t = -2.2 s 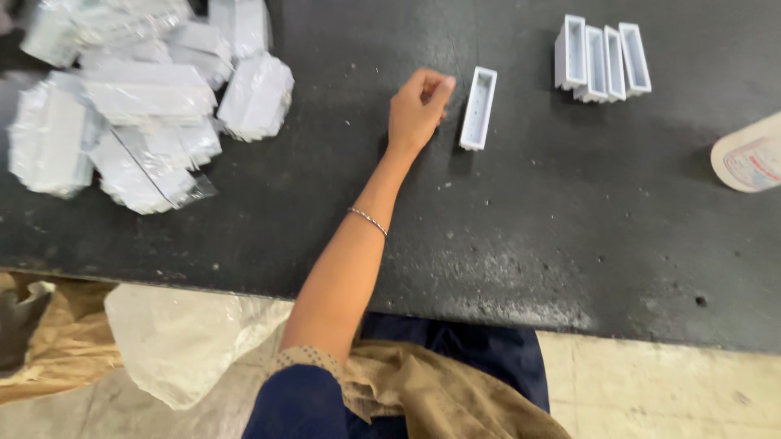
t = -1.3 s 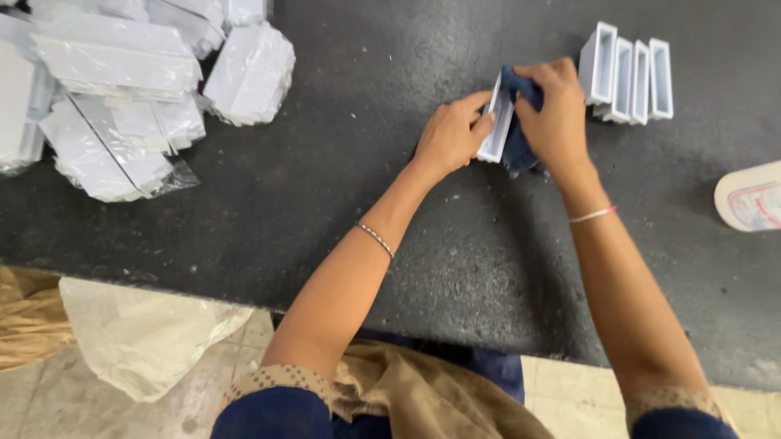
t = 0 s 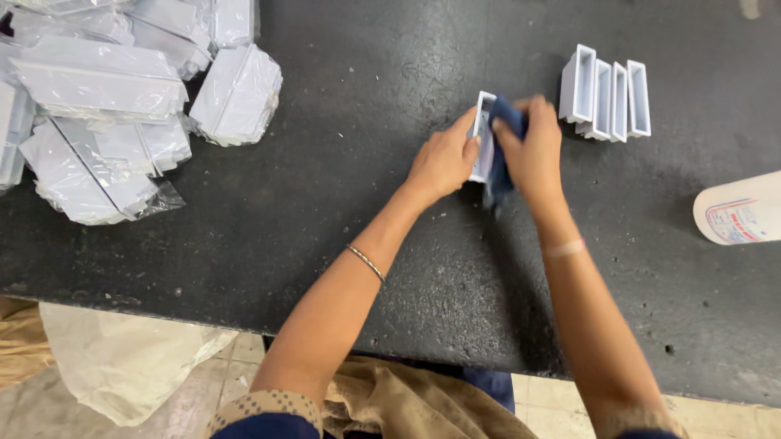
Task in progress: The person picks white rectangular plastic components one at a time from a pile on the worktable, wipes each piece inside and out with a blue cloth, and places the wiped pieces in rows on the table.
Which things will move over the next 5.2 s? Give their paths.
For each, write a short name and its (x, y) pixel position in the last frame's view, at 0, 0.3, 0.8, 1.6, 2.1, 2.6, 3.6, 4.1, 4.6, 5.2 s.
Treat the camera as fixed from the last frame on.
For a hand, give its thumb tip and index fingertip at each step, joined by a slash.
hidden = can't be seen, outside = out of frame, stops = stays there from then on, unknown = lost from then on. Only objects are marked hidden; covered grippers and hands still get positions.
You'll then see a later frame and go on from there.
white rectangular plastic component: (482, 137) (486, 136) (488, 132) (460, 136) (457, 134) (465, 120) (467, 109) (466, 109) (453, 136) (457, 139)
blue cloth: (503, 149) (500, 179) (495, 203) (499, 179) (501, 176) (496, 191) (479, 172) (476, 159) (523, 209) (500, 164)
left hand: (477, 138)/(475, 103) (476, 142)/(474, 106) (477, 142)/(473, 105) (477, 140)/(475, 129) (485, 138)/(482, 121) (462, 126)/(465, 94) (462, 113)/(453, 82) (461, 112)/(454, 80) (444, 123)/(456, 108) (479, 148)/(473, 128)
right hand: (496, 125)/(514, 117) (495, 152)/(512, 146) (493, 172)/(508, 165) (501, 146)/(514, 133) (498, 139)/(510, 124) (488, 153)/(499, 139) (477, 131)/(495, 124) (477, 120)/(494, 117) (524, 173)/(533, 167) (493, 131)/(509, 124)

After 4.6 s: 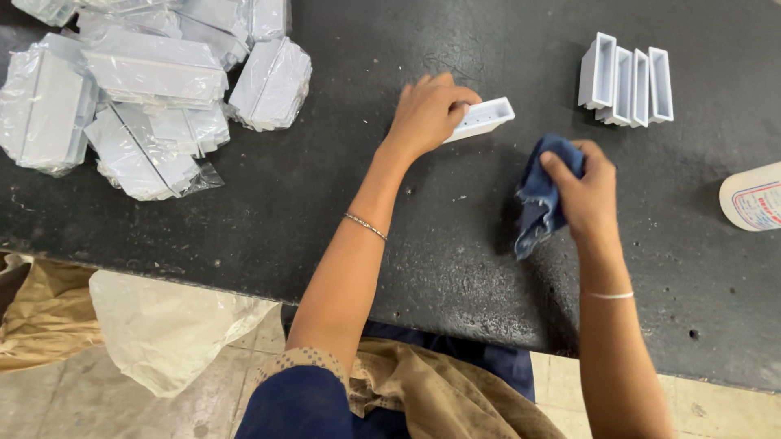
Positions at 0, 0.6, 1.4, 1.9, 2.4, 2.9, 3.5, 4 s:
white rectangular plastic component: (473, 121) (479, 122) (481, 122) (475, 114) (419, 58) stops
white rectangular plastic component: (600, 71) (600, 71) (600, 71) (600, 71) (600, 71) (554, 114) (537, 146) (546, 142)
blue cloth: (543, 193) (520, 150) (583, 166) (692, 166) (666, 158) (650, 160) (572, 154) (534, 190)
left hand: (465, 109)/(477, 95) (499, 132)/(494, 113) (491, 130)/(484, 110) (468, 126)/(463, 90) (538, 96)/(568, 52) (539, 147)/(528, 125) (523, 166)/(518, 145) (519, 165)/(517, 146)
right hand: (544, 157)/(553, 151) (513, 116)/(529, 109) (587, 136)/(590, 127) (739, 138)/(715, 135) (716, 135)/(714, 128) (670, 140)/(693, 125) (571, 154)/(579, 130) (540, 167)/(545, 151)

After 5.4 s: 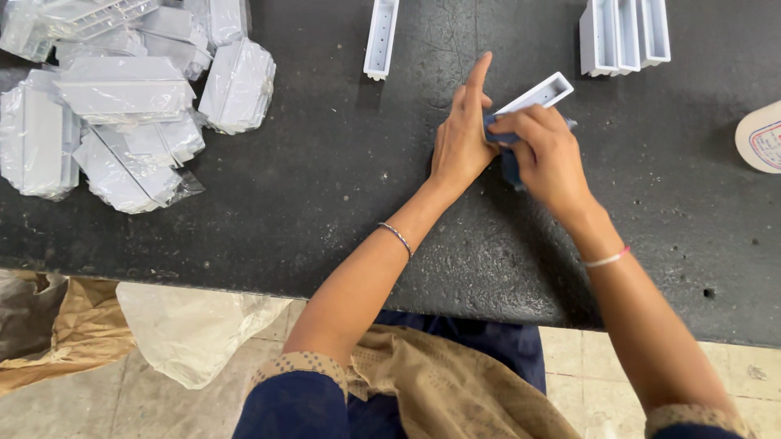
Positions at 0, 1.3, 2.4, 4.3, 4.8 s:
white rectangular plastic component: (530, 105) (527, 112) (506, 105) (406, 29) (399, 32)
blue cloth: (512, 149) (560, 143) (646, 116) hidden hidden
left hand: (495, 136)/(482, 57) (501, 136)/(508, 87) (485, 107)/(481, 92) (418, 82)/(399, 48) (392, 87)/(389, 53)
right hand: (515, 139)/(499, 127) (572, 99)/(576, 85) (686, 94)/(701, 84) unknown

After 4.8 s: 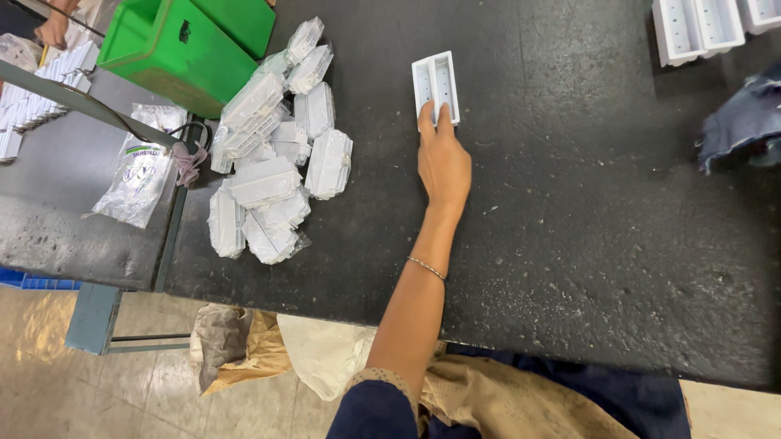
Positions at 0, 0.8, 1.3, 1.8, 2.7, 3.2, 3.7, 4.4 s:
white rectangular plastic component: (444, 88) (453, 89) (449, 88) (451, 86) (454, 104) stops
white rectangular plastic component: (675, 29) (675, 29) (675, 29) (675, 29) (670, 28) (582, 132) stops
blue cloth: hidden outside outside outside outside (709, 128) (620, 155) (607, 164)
left hand: (449, 134)/(442, 106) (455, 124)/(453, 112) (445, 123)/(444, 112) (449, 127)/(446, 113) (661, 89)/(649, 64) (559, 166)/(536, 136) (562, 162)/(547, 146) (568, 157)/(552, 143)

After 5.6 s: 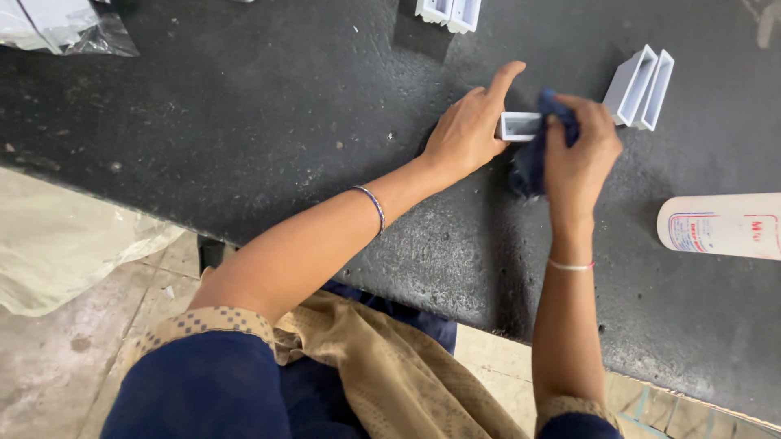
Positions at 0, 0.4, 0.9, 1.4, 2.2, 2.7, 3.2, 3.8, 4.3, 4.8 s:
white rectangular plastic component: (539, 127) (539, 126) (500, 128) (493, 127) (489, 125) (486, 126) (490, 124) (473, 125) (440, 119) (447, 105)
blue cloth: (542, 146) (546, 147) (548, 205) (520, 139) (512, 124) (507, 138) (486, 194) (477, 186) (472, 131) (455, 163)
left hand: (507, 132)/(514, 60) (502, 136)/(514, 60) (490, 82)/(496, 41) (500, 95)/(495, 76) (497, 93)/(496, 68) (497, 95)/(499, 69) (495, 94)/(495, 69) (483, 97)/(486, 71) (461, 87)/(471, 64) (452, 93)/(455, 89)
right hand: (548, 119)/(553, 95) (559, 121)/(564, 103) (560, 173)/(563, 155) (526, 102)/(529, 75) (523, 86)/(535, 74) (515, 105)/(533, 100) (495, 157)/(511, 155) (488, 145)/(507, 140) (494, 80)/(516, 69) (481, 111)/(496, 101)

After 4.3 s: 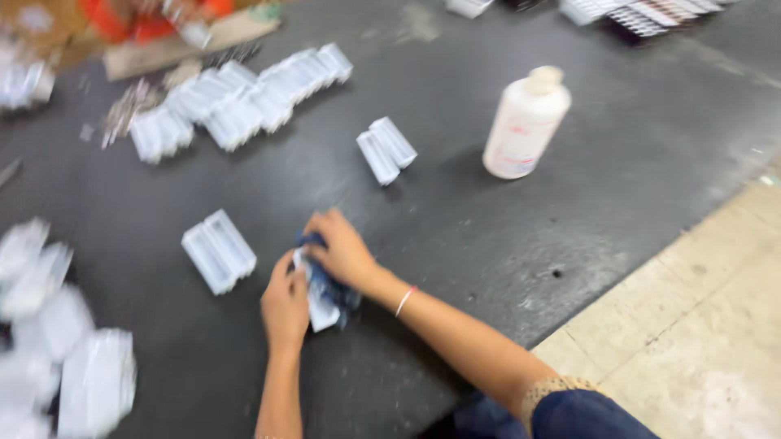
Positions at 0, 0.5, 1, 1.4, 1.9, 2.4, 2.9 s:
blue cloth: (331, 280) (341, 309) (337, 308) (334, 302) (342, 308) (344, 296) (352, 283)
left hand: (300, 269)/(294, 252) (294, 282)/(296, 276) (297, 281)/(297, 278) (298, 280)/(300, 279) (299, 280)/(301, 275) (304, 284)/(300, 268) (309, 282)/(310, 269)
right hand: (306, 249)/(308, 232) (317, 271)/(318, 257) (311, 272)/(307, 256) (308, 266)/(304, 252) (315, 266)/(311, 253) (320, 261)/(314, 247) (329, 258)/(326, 246)

